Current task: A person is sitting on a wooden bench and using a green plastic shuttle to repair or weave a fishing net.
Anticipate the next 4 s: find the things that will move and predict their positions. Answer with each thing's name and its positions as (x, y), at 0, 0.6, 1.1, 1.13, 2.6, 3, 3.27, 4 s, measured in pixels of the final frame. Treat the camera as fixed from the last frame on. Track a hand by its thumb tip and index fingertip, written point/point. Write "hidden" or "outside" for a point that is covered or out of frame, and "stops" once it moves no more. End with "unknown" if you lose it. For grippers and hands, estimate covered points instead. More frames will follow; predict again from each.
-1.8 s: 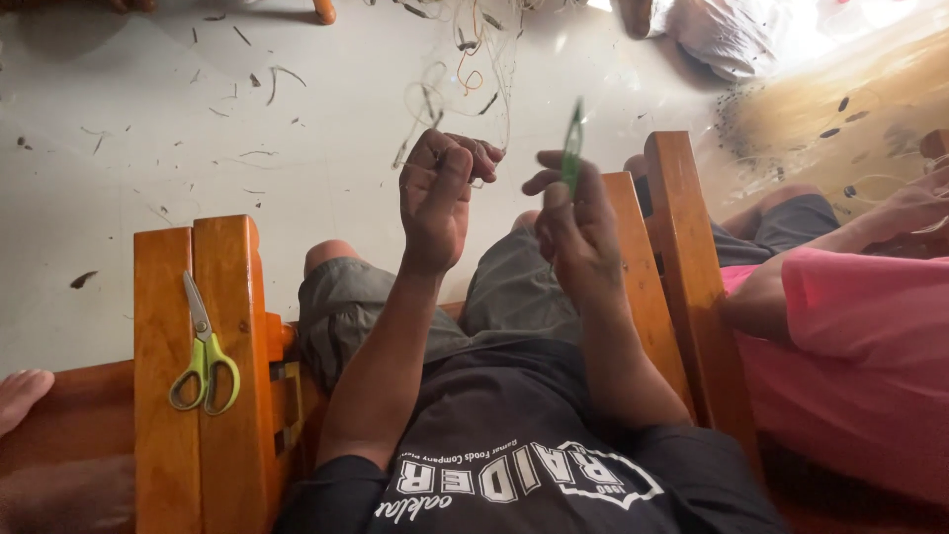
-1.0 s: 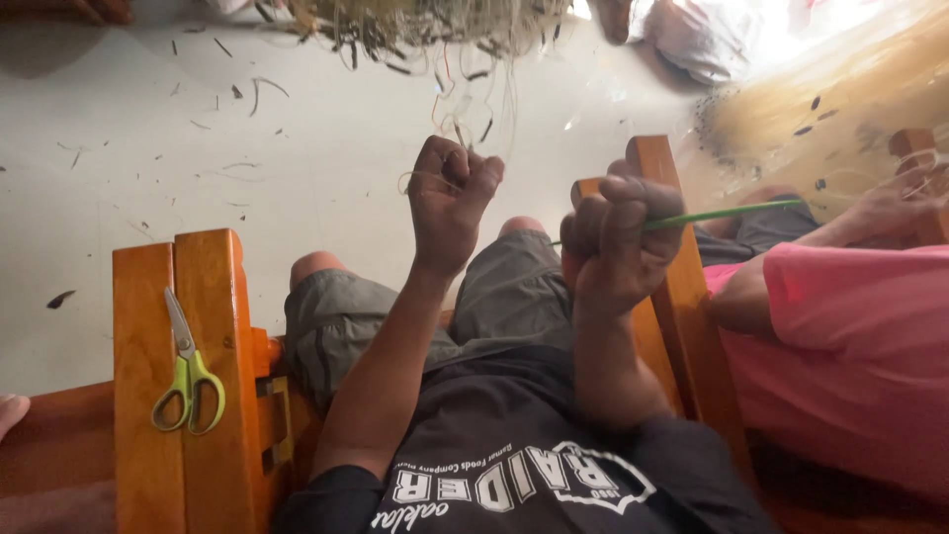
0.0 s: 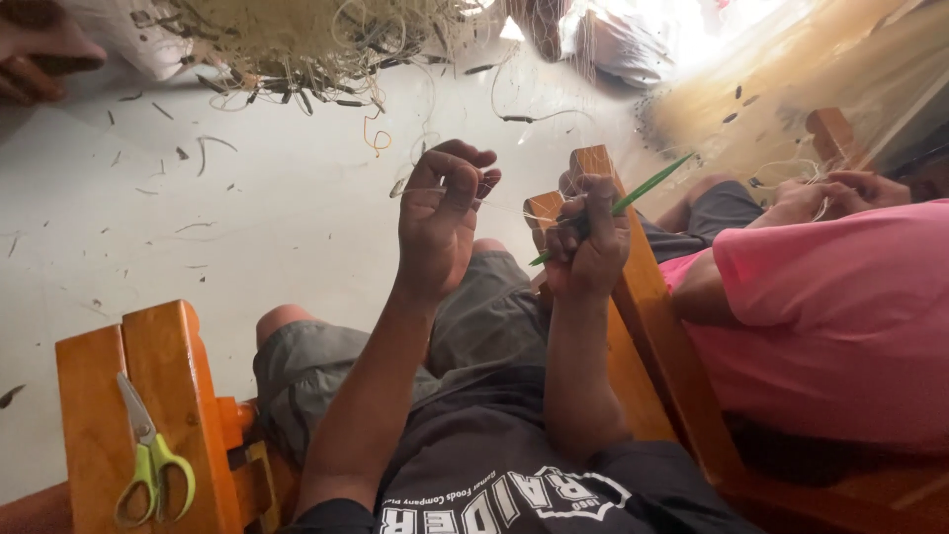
green plastic netting shuttle: (615, 208) (657, 210) (629, 210) (627, 213) (569, 145) (512, 165) (438, 404) (497, 165)
fishing net with small weights: (423, 96) (458, 77) (453, 97) (453, 97) (418, 116) (394, 103) (402, 78) (376, 91)
left hand: (463, 162)/(467, 170) (539, 95)/(552, 76) (506, 176)/(504, 154) (523, 191)/(502, 153) (490, 221)/(475, 172) (520, 217)/(497, 163) (500, 175)/(455, 111) (398, 217)/(406, 151)
right hand: (607, 186)/(586, 183) (646, 196)/(626, 186) (613, 195)/(597, 194) (610, 195)/(594, 195) (550, 131)/(583, 123) (496, 188)/(497, 131) (424, 392)/(410, 367) (501, 168)/(486, 157)

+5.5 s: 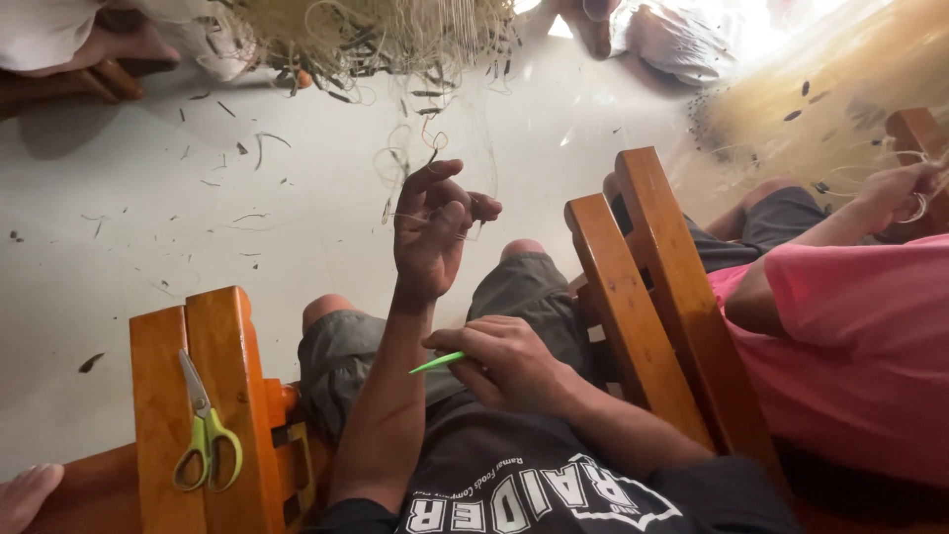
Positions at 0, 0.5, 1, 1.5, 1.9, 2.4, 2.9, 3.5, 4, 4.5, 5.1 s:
green plastic netting shuttle: (448, 359) (455, 355) (458, 360) (471, 378) (549, 284) (482, 180) (521, 216) (558, 249) (490, 147) (476, 180) (706, 125)
fishing net with small weights: (430, 92) (440, 99) (434, 110) (436, 114) (415, 119) (411, 106) (412, 86) (413, 86) (409, 108) (396, 120) (400, 104)
left hand: (459, 206)/(452, 161) (442, 215)/(442, 172) (441, 231)/(440, 194) (448, 239)/(444, 228) (409, 207)/(420, 218) (416, 197)/(434, 208) (444, 171)/(447, 159) (431, 191)/(421, 133) (392, 200)/(402, 190) (383, 213)/(410, 191) (396, 190)/(440, 204)
right hand: (450, 350)/(423, 339) (454, 354)/(433, 344) (455, 359)/(435, 352) (462, 376)/(441, 373) (515, 302)/(482, 257) (458, 203)/(467, 142) (727, 216)/(723, 178) (524, 248)/(513, 233) (490, 142)/(502, 117) (468, 178)/(485, 163) (723, 147)/(647, 99)

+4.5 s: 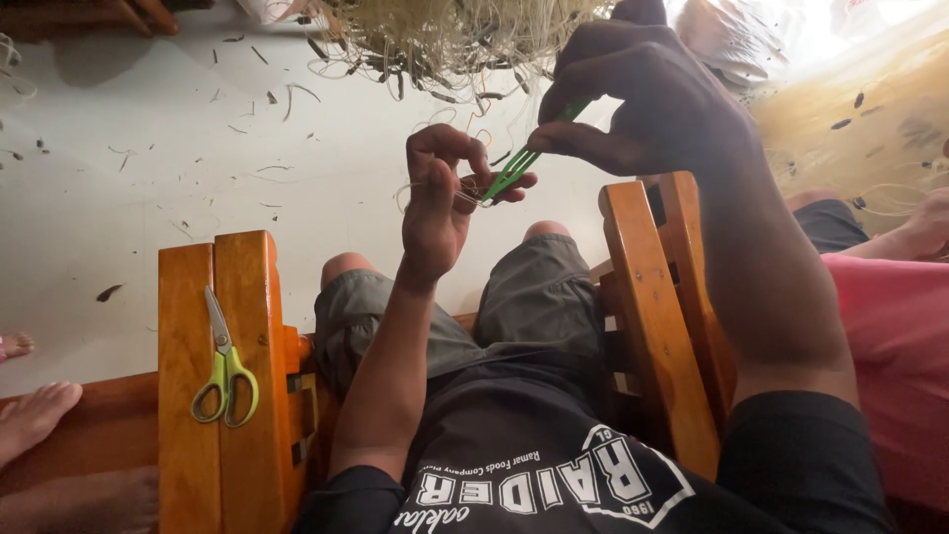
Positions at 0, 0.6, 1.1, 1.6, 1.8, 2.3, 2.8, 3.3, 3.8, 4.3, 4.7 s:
green plastic netting shuttle: (537, 145) (802, 108) (868, 174) (649, 79) (545, 114) (529, 84) (647, 58) (576, 84) (526, 132) (475, 180) (411, 343)
fishing net with small weights: (467, 71) (468, 57) (454, 58) (455, 54) (459, 61) (468, 73) (463, 88) (457, 92) (471, 96) (462, 94) (462, 105)
left hand: (441, 167)/(468, 150) (452, 147)/(491, 169) (485, 153)/(448, 118) (431, 109)/(441, 114) (424, 120)/(438, 130) (455, 139)/(464, 148) (440, 146)/(447, 158) (411, 148)/(438, 175) (414, 153)/(447, 150) (453, 160)/(451, 159) (443, 173)/(442, 170)
right hand: (529, 142)/(548, 129) (817, 133)/(741, 74) (750, 260)/(818, 267) (665, 77)/(643, 68) (527, 108)/(524, 109) (548, 104)/(537, 80) (622, 131)/(632, 151) (529, 103)/(506, 106) (520, 30)/(558, 114) (473, 198)/(451, 194) (427, 332)/(388, 304)

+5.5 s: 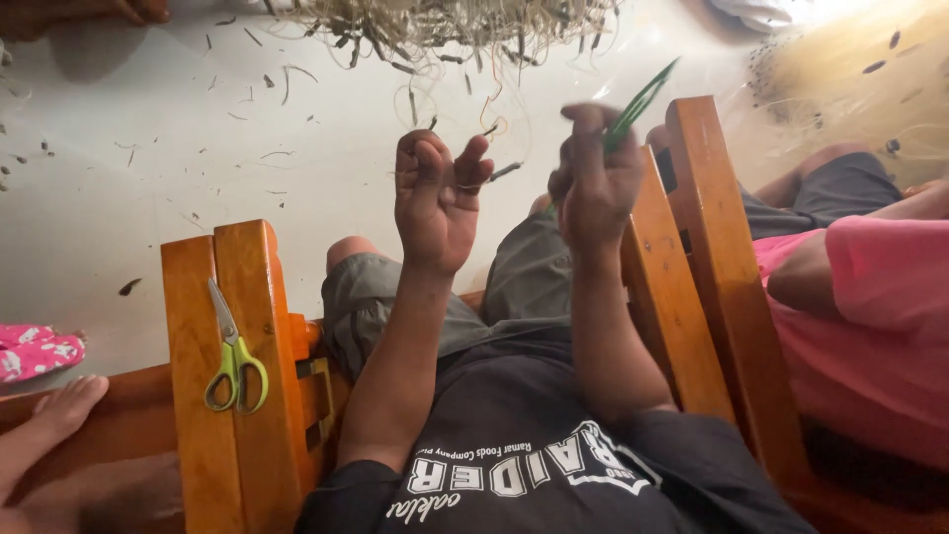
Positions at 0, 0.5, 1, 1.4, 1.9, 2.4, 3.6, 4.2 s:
green plastic netting shuttle: (615, 133) (647, 161) (666, 145) (637, 135) (587, 203) (562, 174) (565, 174) (618, 151)
fishing net with small weights: (452, 62) (476, 34) (509, 17) (523, 10) (499, 5) (459, 21) (448, 7) outside
left hand: (427, 149)/(438, 148) (479, 132)/(484, 138) (503, 117)/(512, 115) (467, 114)/(486, 109) (460, 128)/(453, 116) (446, 144)/(455, 127) (499, 137)/(473, 108) (512, 138)/(485, 107)
right hand: (579, 118)/(559, 114) (629, 139)/(624, 134) (649, 122)/(638, 122) (625, 118)/(610, 122) (552, 209)/(538, 207) (574, 173)/(538, 153) (549, 192)/(535, 164) (570, 142)/(554, 134)

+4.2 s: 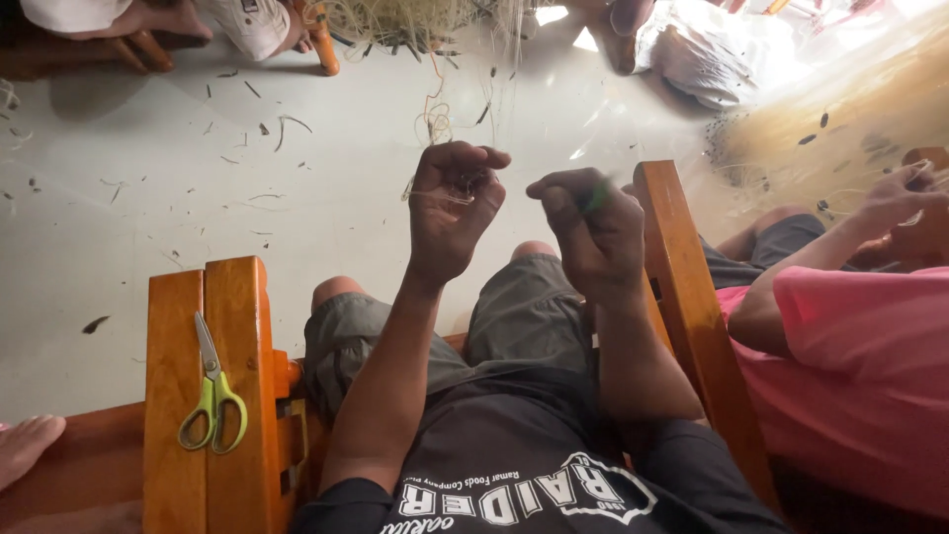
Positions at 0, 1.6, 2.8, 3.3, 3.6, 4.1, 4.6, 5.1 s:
green plastic netting shuttle: (593, 199) (651, 251) (380, 417) (383, 417) (495, 406) (502, 164) (675, 242) (516, 356)
fishing net with small weights: (452, 71) (430, 103) (448, 98) (445, 97) (451, 95) (443, 103) (463, 91) (452, 86)
left hand: (502, 185)/(480, 158) (406, 189)/(437, 171) (440, 187)/(443, 176) (455, 203)/(457, 187) (430, 169)/(442, 179) (433, 165)/(447, 190) (485, 169)/(493, 173) (476, 182)/(476, 163)
right hand: (553, 189)/(539, 182) (651, 258)/(589, 242) (404, 399)/(380, 390) (413, 407)/(396, 402) (516, 344)/(525, 374) (510, 159)/(504, 154) (648, 243)/(618, 218) (540, 354)/(525, 349)

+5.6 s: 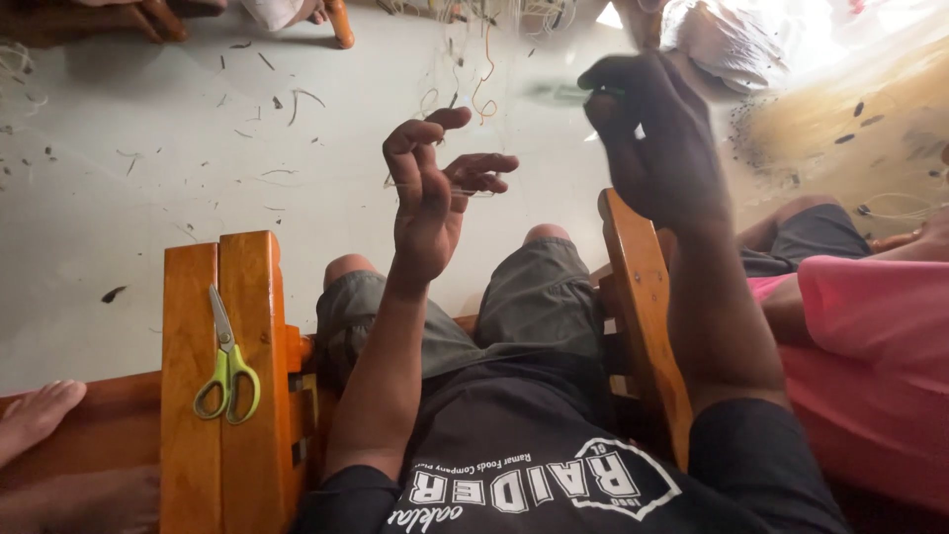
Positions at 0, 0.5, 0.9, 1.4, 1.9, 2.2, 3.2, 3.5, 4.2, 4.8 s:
green plastic netting shuttle: (578, 93) (550, 126) (535, 106) (495, 192) (631, 32) (382, 204) (485, 121) (458, 96) (520, 181) (534, 83)
fishing net with small weights: (463, 59) (448, 65) (453, 70) (457, 77) (457, 78) (458, 62) (441, 70) (446, 93) (446, 101) (461, 107)
left hand: (434, 174)/(440, 140) (447, 177)/(445, 170) (427, 169)/(441, 163) (442, 173)/(456, 173) (434, 163)/(452, 162) (478, 150)/(462, 124) (432, 147)/(443, 150) (478, 182)/(472, 175) (438, 174)/(444, 179) (434, 176)/(443, 179)
right hand: (593, 100)/(588, 98) (543, 117)/(557, 107) (502, 115)/(543, 98) (478, 229)/(476, 195) (652, 54)/(633, 75) (429, 237)/(408, 199) (494, 122)/(479, 90) (473, 108)/(481, 103) (509, 197)/(536, 182) (491, 96)/(474, 102)

